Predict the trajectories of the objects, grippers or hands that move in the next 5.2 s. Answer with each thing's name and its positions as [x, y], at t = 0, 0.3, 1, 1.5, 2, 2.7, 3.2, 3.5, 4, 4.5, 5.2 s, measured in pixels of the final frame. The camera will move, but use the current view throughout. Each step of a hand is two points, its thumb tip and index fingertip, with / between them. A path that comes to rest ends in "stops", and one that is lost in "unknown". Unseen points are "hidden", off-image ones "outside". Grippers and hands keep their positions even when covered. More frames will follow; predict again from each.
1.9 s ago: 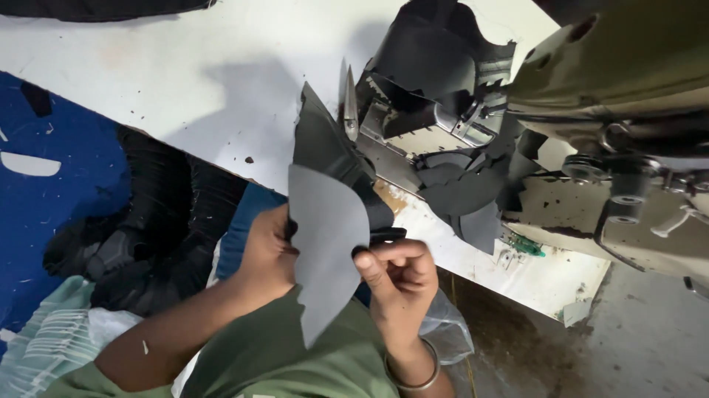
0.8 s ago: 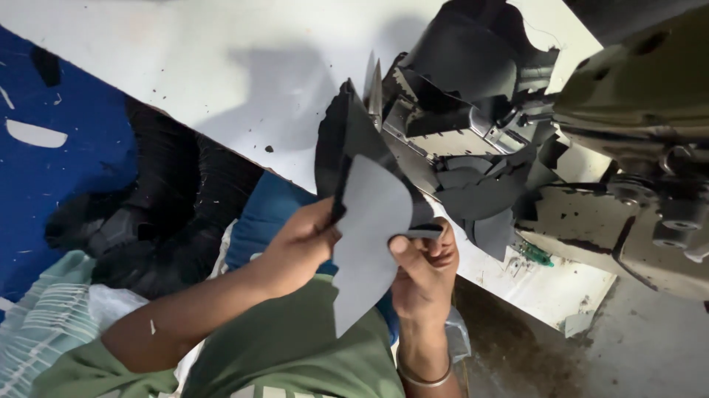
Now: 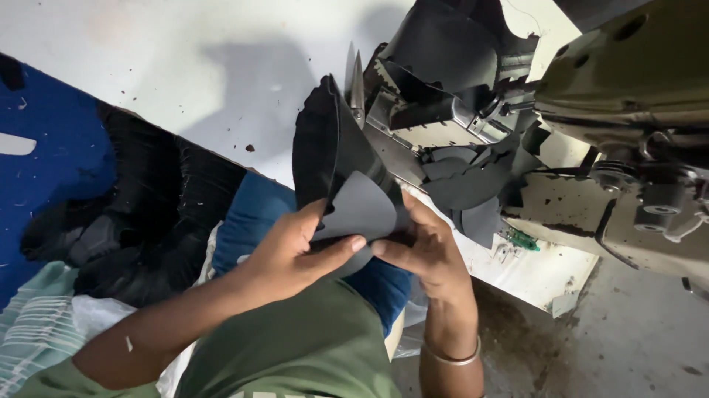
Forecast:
black shoe upper: [338, 160] [361, 165] [358, 169] [351, 198] [477, 204] [468, 164] [459, 155] [445, 141] [469, 126] [466, 125] [479, 105]
grey scalloped heel patch: [360, 216] [339, 218] [345, 213] [324, 239] [413, 222] [418, 157] [421, 129] [434, 121] [435, 122] [445, 118] [453, 104]
left hand: [359, 244]/[357, 224] [343, 232]/[337, 203] [355, 244]/[363, 210] [327, 269]/[334, 205] [423, 247]/[467, 187] [437, 162]/[478, 129] [452, 138]/[482, 118] [472, 127]/[485, 115] [480, 132]/[481, 94] [491, 137]/[491, 87] [485, 112]/[517, 64]
right hand: [382, 249]/[386, 192] [356, 250]/[387, 189] [357, 254]/[395, 195] [404, 193]/[417, 191] [501, 241]/[495, 222] [502, 190]/[500, 156] [499, 180]/[497, 144] [497, 152]/[512, 133] [505, 94]/[503, 65] [486, 112]/[493, 83] [455, 177]/[469, 187]

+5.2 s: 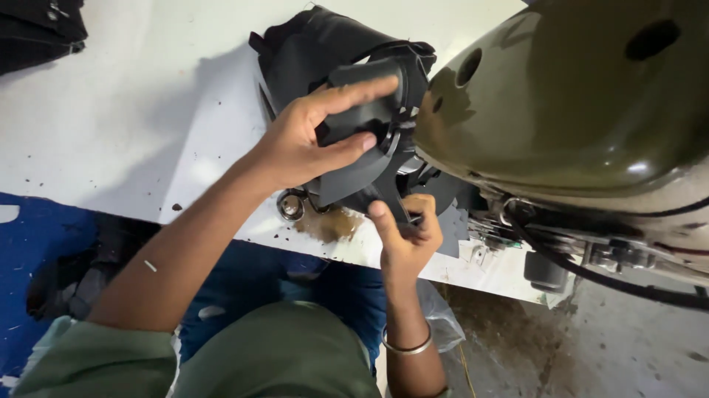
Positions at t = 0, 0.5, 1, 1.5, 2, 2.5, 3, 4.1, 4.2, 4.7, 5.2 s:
black shoe upper: [316, 50] [316, 50] [316, 50] [316, 50] [251, 51] [148, 82] hidden hidden hidden hidden hidden
black shoe upper: [377, 127] [379, 114] [372, 85] [345, 75] stops
grey scalloped heel patch: [357, 127] [366, 119] [362, 91] [333, 88] stops
black shoe upper: hidden hidden hidden hidden hidden hidden hidden outside outside [236, 201] [240, 230]
metal scissors: [267, 158] [267, 158] [267, 158] [267, 158] [283, 187] [277, 174] stops
left hand: [369, 144]/[388, 85] [372, 128]/[365, 68] [387, 126]/[357, 41] [311, 113]/[269, 60] [243, 86]/[213, 27] [195, 149]/[162, 126] [269, 27]/outside [72, 55]/[44, 16] [77, 56]/[46, 20] [260, 290]/[255, 263] [275, 307]/[267, 276]
right hand: [374, 207]/[394, 213] [412, 171]/[440, 145] [452, 160]/[468, 137] [440, 176]/[452, 175] [304, 231]/[317, 215] [289, 226]/[293, 223] [333, 217]/[353, 206] [368, 244]/[382, 227] [350, 256]/[359, 240] [304, 272]/[307, 254] [377, 272]/[377, 261]

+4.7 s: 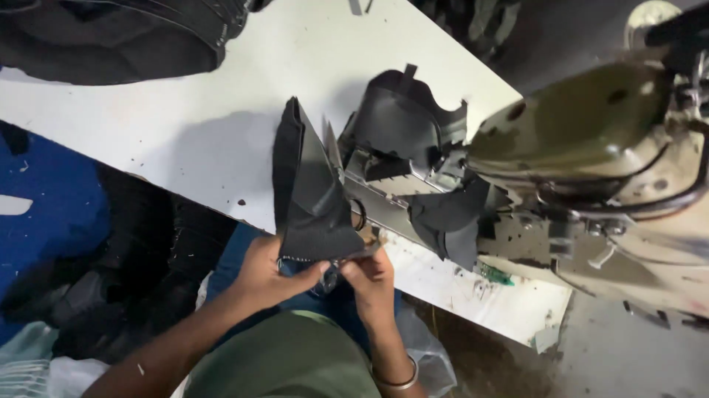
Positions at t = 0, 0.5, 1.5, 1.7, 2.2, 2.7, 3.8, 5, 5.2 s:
black shoe upper: [310, 193] [319, 211] [325, 222] [324, 221] [324, 216] [322, 193] [328, 206] [328, 194] [325, 195]
grey scalloped heel patch: hidden hidden hidden hidden hidden [463, 214] [337, 290] [349, 266] [348, 258]
left hand: [321, 264]/[320, 241] [337, 276]/[335, 249] [345, 283]/[345, 254] [345, 283]/[345, 252] [345, 277]/[337, 254] [338, 257]/[330, 228] [340, 278]/[331, 253] [319, 258]/[321, 276] [356, 281]/[356, 264]
right hand: [344, 265]/[349, 251] [413, 267]/[412, 261] [377, 275]/[380, 268] [374, 275]/[375, 268] [381, 268]/[388, 261] [455, 214]/[484, 227] [374, 301]/[382, 284] [369, 274]/[400, 285] [371, 273]/[400, 285]

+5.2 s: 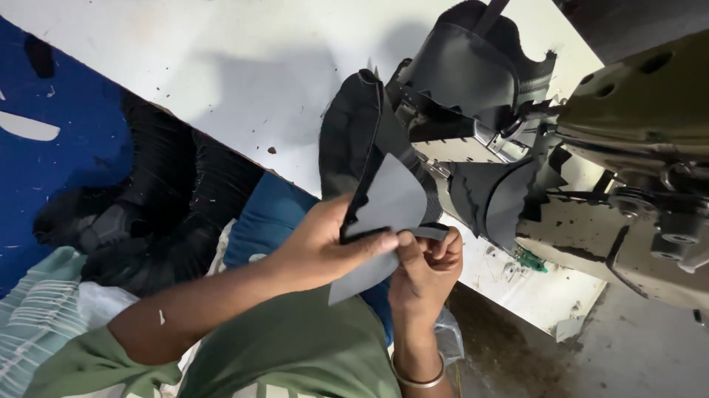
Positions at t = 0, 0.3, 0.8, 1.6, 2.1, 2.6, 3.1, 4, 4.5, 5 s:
black shoe upper: [363, 144] [370, 150] [367, 162] [368, 195] [455, 245] [510, 185] [496, 170] [497, 141] [504, 128] [514, 119]
grey scalloped heel patch: [382, 219] [382, 214] [361, 220] [342, 236] [383, 260] [449, 176] [452, 154] [462, 131] [475, 127] [471, 120]
left hand: [392, 245]/[392, 226] [389, 238]/[389, 224] [365, 239]/[363, 222] [352, 262]/[358, 208] [386, 287]/[421, 229] [466, 198]/[513, 156] [465, 169]/[505, 147] [500, 149]/[493, 132] [508, 153]/[517, 103] [499, 132]/[522, 104]
right hand: [405, 238]/[435, 254] [407, 235]/[436, 231] [372, 245]/[395, 196] [390, 232]/[399, 223] [469, 268]/[465, 254] [528, 214]/[521, 193] [513, 208]/[517, 173] [522, 130]/[535, 99] [518, 120]/[528, 83] [492, 181]/[540, 170]

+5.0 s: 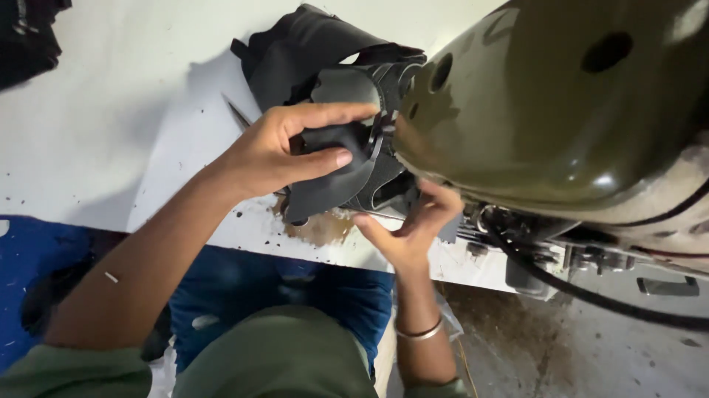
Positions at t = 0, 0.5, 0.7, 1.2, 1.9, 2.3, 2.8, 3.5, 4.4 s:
black shoe upper: [305, 53] [305, 53] [305, 53] [305, 53] [305, 53] [214, 130] [90, 101] hidden hidden
black shoe upper: [363, 138] [364, 135] [368, 125] [350, 97] [334, 82] stops
grey scalloped heel patch: [335, 142] [345, 131] [349, 125] [343, 102] [320, 97] stops
black shoe upper: hidden hidden hidden hidden hidden hidden hidden outside [210, 214]
metal scissors: [241, 119] [241, 119] [241, 119] [241, 119] [241, 119] [251, 227] [204, 208] [270, 187] [284, 166]
left hand: [347, 162]/[370, 114] [360, 146]/[371, 82] [366, 141]/[368, 72] [360, 113]/[335, 55] [265, 158]/[241, 122] [207, 127]/[167, 75] [177, 170]/[143, 151] [66, 60]/[7, 63] [256, 281]/[258, 252]
right hand: [366, 213]/[426, 175] [382, 206]/[398, 215] [397, 191]/[412, 185] [426, 171]/[442, 149] [414, 182]/[421, 180] [308, 242]/[316, 220] [270, 239]/[277, 240] [289, 222]/[302, 217] [299, 268]/[305, 245]

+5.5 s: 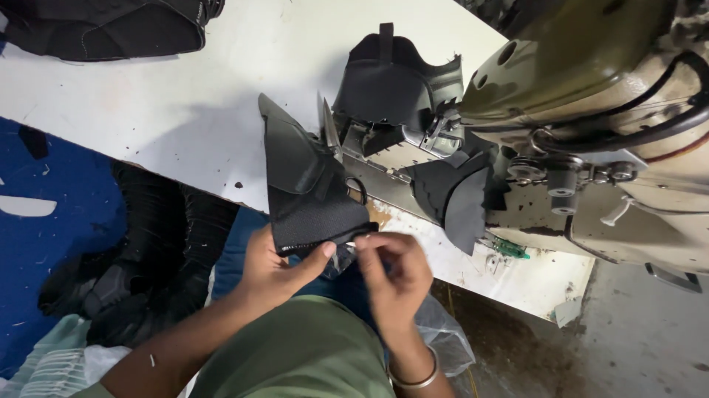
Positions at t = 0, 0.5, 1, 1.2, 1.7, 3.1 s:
black shoe upper: [308, 188] [307, 190] [307, 184] [302, 175] [302, 167] [312, 173]
grey scalloped heel patch: hidden hidden hidden [472, 188] hidden [313, 265]
left hand: [330, 252]/[335, 220] [331, 255]/[334, 229] [330, 253]/[326, 228] [326, 243]/[321, 215] [324, 228]/[320, 206] [319, 268]/[314, 240]
right hand: [357, 245]/[370, 236] [370, 242]/[368, 238] [396, 233]/[392, 224] [447, 206]/[473, 202] [516, 261]/[507, 249] [347, 259]/[385, 260]

